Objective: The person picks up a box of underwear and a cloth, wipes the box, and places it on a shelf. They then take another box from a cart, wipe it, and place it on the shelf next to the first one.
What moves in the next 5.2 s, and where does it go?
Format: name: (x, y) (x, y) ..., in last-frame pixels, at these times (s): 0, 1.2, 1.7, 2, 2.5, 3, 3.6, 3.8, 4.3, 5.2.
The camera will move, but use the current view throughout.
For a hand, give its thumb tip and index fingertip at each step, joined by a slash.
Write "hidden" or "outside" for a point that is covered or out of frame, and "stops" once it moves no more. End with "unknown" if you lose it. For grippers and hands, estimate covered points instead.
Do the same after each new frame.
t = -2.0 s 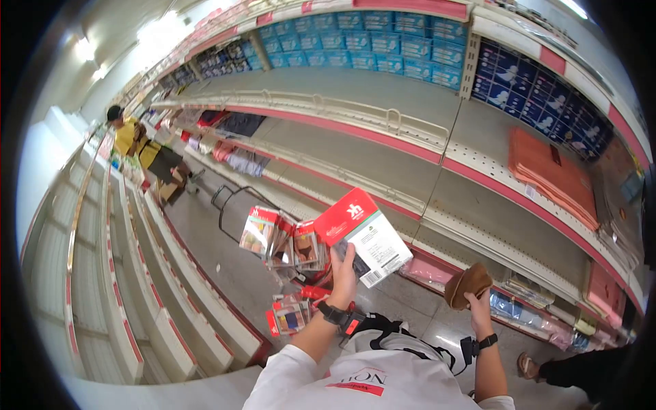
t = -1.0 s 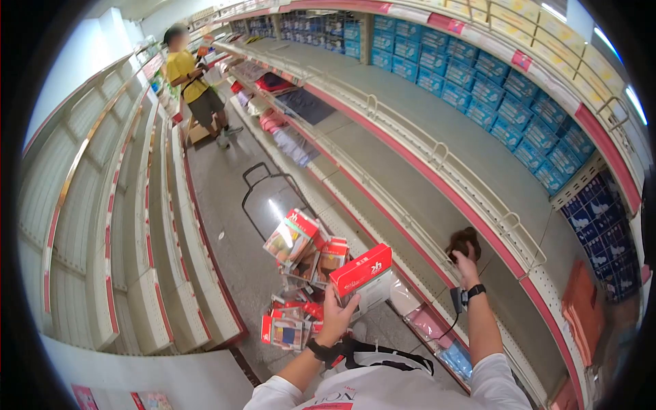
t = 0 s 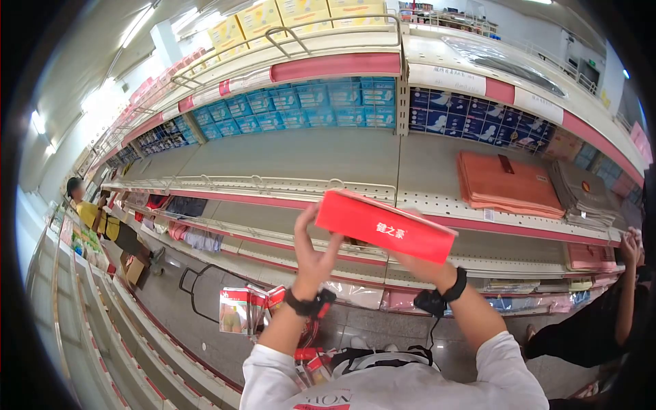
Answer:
red and white underwear box: (385, 230) (356, 149) (360, 151) (359, 151) (363, 158) stops
left hand: (339, 237)/(322, 217) (337, 185)/(324, 168) (337, 190)/(323, 171) (337, 184)/(324, 168) (334, 182)/(322, 165) (322, 181)/(311, 165) (357, 352)/(349, 347) (347, 374)/(342, 372) (306, 392)/(307, 396) (241, 330)/(238, 333)
right hand: (384, 253)/(386, 222) (374, 173)/(383, 149) (377, 179)/(390, 150) (377, 177)/(392, 147) (376, 177)/(392, 140) (392, 183)/(407, 155) (414, 334)/(413, 324) (412, 343)/(408, 331) (357, 349)/(353, 341) (243, 315)/(250, 313)

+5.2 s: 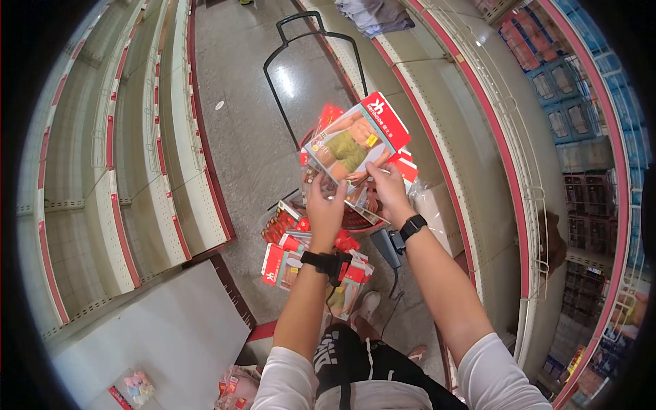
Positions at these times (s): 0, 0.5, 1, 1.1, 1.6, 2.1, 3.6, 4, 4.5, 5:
red and white underwear box: (356, 141) (357, 139) (363, 145) (369, 148) (430, 197) (514, 360) outside outside (562, 343) (560, 330)
left hand: (343, 184)/(325, 174) (337, 175)/(305, 162) (342, 170)/(320, 156) (350, 178)/(330, 164) (395, 239)/(383, 221) (460, 395)/(477, 381) outside/(535, 409) outside (545, 349)/(547, 324) (538, 335)/(537, 312)
right hand: (368, 163)/(374, 166) (368, 169)/(373, 166) (375, 174)/(379, 163) (379, 177)/(381, 165) (421, 207)/(422, 186) (506, 347)/(519, 313) outside/(550, 405) (546, 404)/(546, 385) (561, 349)/(558, 337) (553, 270)/(567, 251)

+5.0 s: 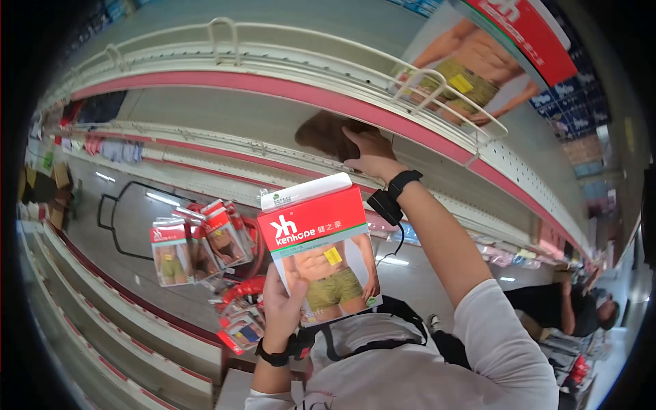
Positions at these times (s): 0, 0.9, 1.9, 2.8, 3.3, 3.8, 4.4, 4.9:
brown cloth: (333, 136) (479, 254) (495, 245) (463, 249) (457, 238) (463, 248) (434, 239) (406, 247)
red and white underwear box: (321, 251) (376, 266) (462, 278) (452, 263) (421, 255) (422, 233) (401, 240) (335, 251)
left hand: (303, 277)/(292, 254) (352, 292)/(341, 264) (448, 312)/(439, 276) (449, 299)/(442, 262) (396, 277)/(397, 246) (384, 252)/(361, 218) (409, 281)/(400, 252) (316, 293)/(324, 247)
right hand: (349, 160)/(349, 127) (494, 274)/(512, 251) (499, 256)/(523, 225) (445, 300)/(481, 269) (437, 287)/(467, 263) (461, 270)/(464, 229) (425, 278)/(443, 244) (432, 257)/(431, 229)

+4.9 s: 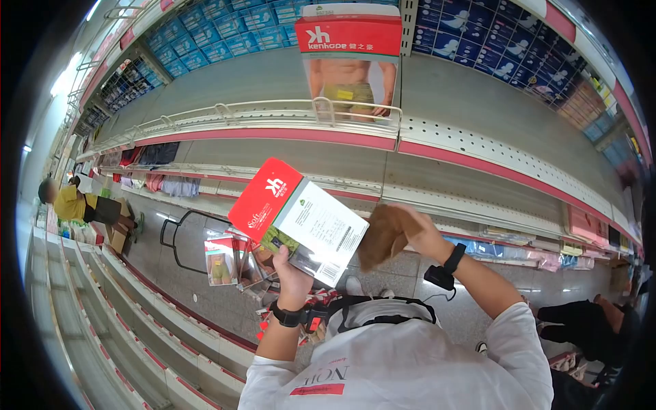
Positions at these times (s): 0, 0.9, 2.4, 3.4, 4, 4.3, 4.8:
brown cloth: (385, 234) (409, 194) (391, 203) (369, 246) (410, 242) (411, 228) (375, 248)
red and white underwear box: (298, 222) (310, 222) (358, 234) (331, 209) (342, 222) (355, 191) (336, 202)
left hand: (281, 245)/(295, 223) (278, 243)/(286, 220) (366, 256)/(351, 223) (319, 239)/(301, 212) (321, 246)/(304, 214) (351, 243)/(329, 208) (345, 236)/(347, 220)
right hand: (401, 237)/(387, 209) (413, 184)/(413, 175) (371, 236)/(371, 195) (370, 286)/(339, 287) (388, 255)/(391, 216) (397, 243)/(418, 196) (380, 272)/(365, 247)

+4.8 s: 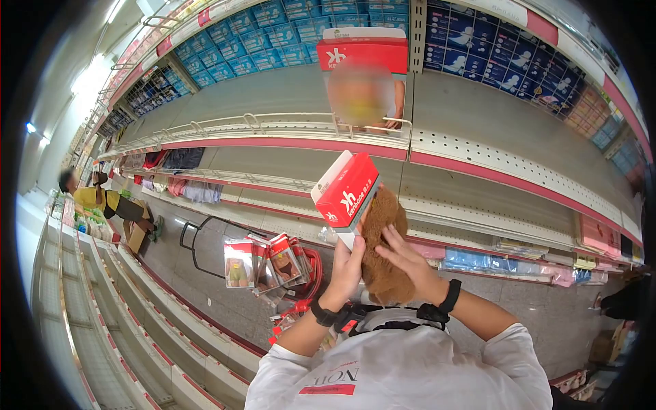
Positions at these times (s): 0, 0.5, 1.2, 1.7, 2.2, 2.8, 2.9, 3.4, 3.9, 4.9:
brown cloth: (385, 246) (416, 210) (400, 230) (421, 213) (406, 243) (447, 193) (446, 182) (432, 186) stops
red and white underwear box: (352, 205) (379, 224) (372, 236) (351, 214) (336, 222) (319, 213) (321, 214) (344, 214) (394, 222) (498, 141)
left hand: (359, 235)/(361, 223) (385, 268)/(375, 241) (376, 260)/(367, 226) (364, 256)/(360, 255) (350, 263)/(348, 243) (283, 232)/(295, 215) (282, 231)/(299, 213) (299, 221)/(324, 207) (348, 220)/(373, 210) (339, 111)/(319, 85)
right hand: (391, 271)/(377, 245) (402, 216)/(405, 191) (390, 244)/(390, 205) (392, 223)/(401, 185) (409, 226)/(393, 224) (437, 197)/(432, 193) (439, 182)/(438, 178) (418, 211)/(408, 215) (437, 252)/(422, 228) (500, 187)/(513, 163)

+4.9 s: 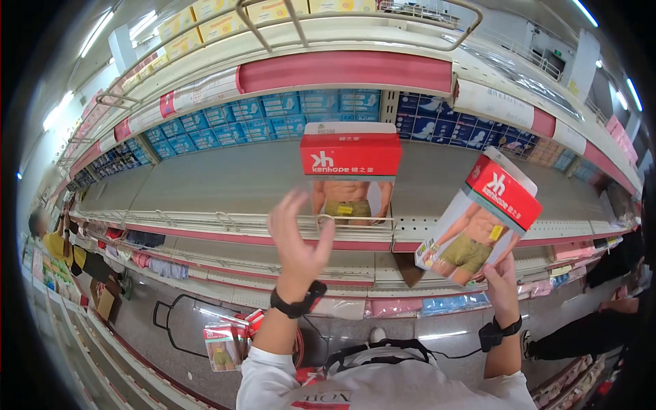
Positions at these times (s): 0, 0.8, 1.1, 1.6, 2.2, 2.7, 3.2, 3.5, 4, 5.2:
red and white underwear box: (479, 219) (443, 162) (426, 152) (360, 125) (367, 124) (361, 126) (364, 121) (366, 117) (361, 118) hidden
left hand: (327, 221)/(305, 195) (320, 194)/(314, 171) (324, 194)/(316, 171) (332, 197)/(328, 179) (333, 197)/(329, 184) (331, 196)/(316, 172) (327, 183)/(317, 166) (326, 179)/(315, 158) (281, 206)/(275, 179) outside
right hand: (483, 266)/(492, 236) (455, 195)/(462, 171) (434, 184)/(444, 156) (399, 195)/(394, 163) (412, 168)/(393, 163) (410, 168)/(389, 164) (414, 160)/(392, 158) (416, 157)/(392, 155) (452, 176)/(433, 163) (444, 356)/(438, 352)

